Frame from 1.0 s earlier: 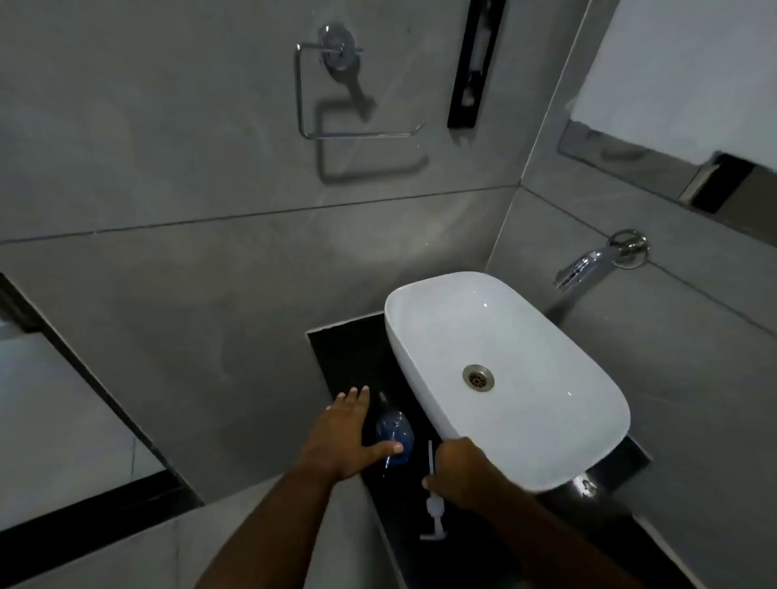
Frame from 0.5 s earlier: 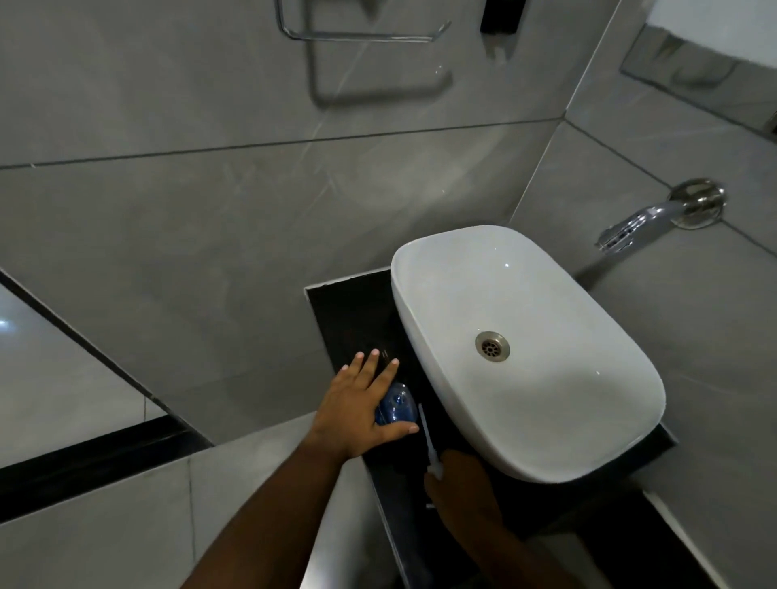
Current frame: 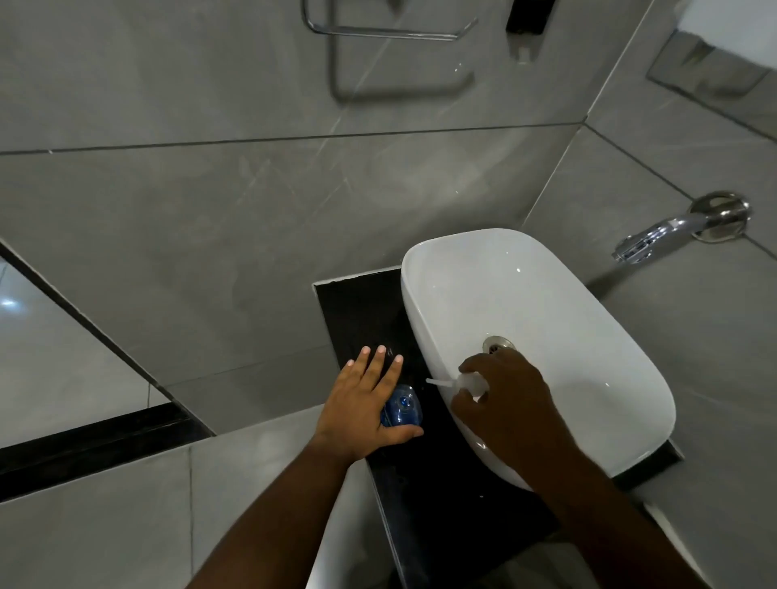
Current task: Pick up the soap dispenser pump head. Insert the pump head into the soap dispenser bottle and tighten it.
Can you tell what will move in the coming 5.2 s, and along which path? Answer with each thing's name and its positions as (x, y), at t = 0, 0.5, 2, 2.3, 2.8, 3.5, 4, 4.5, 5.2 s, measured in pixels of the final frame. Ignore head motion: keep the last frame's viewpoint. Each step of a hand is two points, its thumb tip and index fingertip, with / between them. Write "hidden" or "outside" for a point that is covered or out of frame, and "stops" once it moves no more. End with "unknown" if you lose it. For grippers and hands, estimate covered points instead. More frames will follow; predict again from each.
white soap pump head: (471, 385) (428, 385) (407, 394) (404, 401) (393, 397) stops
blue soap dispenser bottle: (403, 407) (401, 408) (400, 410) (395, 412) (387, 410) stops
left hand: (419, 426)/(399, 355) (419, 427)/(398, 355) (419, 426)/(399, 358) (416, 426)/(394, 358) (407, 423)/(383, 356) stops
right hand: (455, 388)/(462, 367) (410, 393)/(420, 379) (404, 401)/(408, 393) (399, 408)/(399, 386) (401, 402)/(392, 383) (396, 404)/(397, 385) (396, 400)/(391, 380) (395, 402)/(393, 377) (392, 405)/(391, 375)

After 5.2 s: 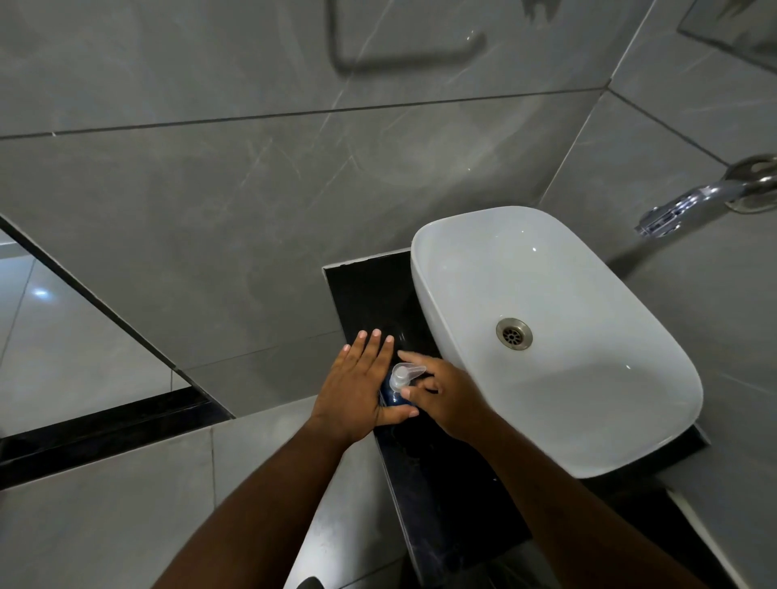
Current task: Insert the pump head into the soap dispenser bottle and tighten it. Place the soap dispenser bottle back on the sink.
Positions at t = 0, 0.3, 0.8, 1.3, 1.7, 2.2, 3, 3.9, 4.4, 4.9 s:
left hand: (417, 406)/(390, 336) (416, 406)/(390, 337) (417, 406)/(392, 338) (417, 406)/(393, 338) (415, 405)/(390, 337) (417, 405)/(391, 338) (416, 404)/(391, 338) (415, 404)/(391, 341) (413, 426)/(385, 336) unknown
right hand: (401, 387)/(400, 357) (400, 391)/(399, 360) (400, 386)/(397, 362) (397, 387)/(395, 364) (395, 387)/(393, 368) (398, 372)/(400, 342) (399, 377)/(406, 350) (394, 379)/(393, 363) (404, 392)/(401, 363) unknown

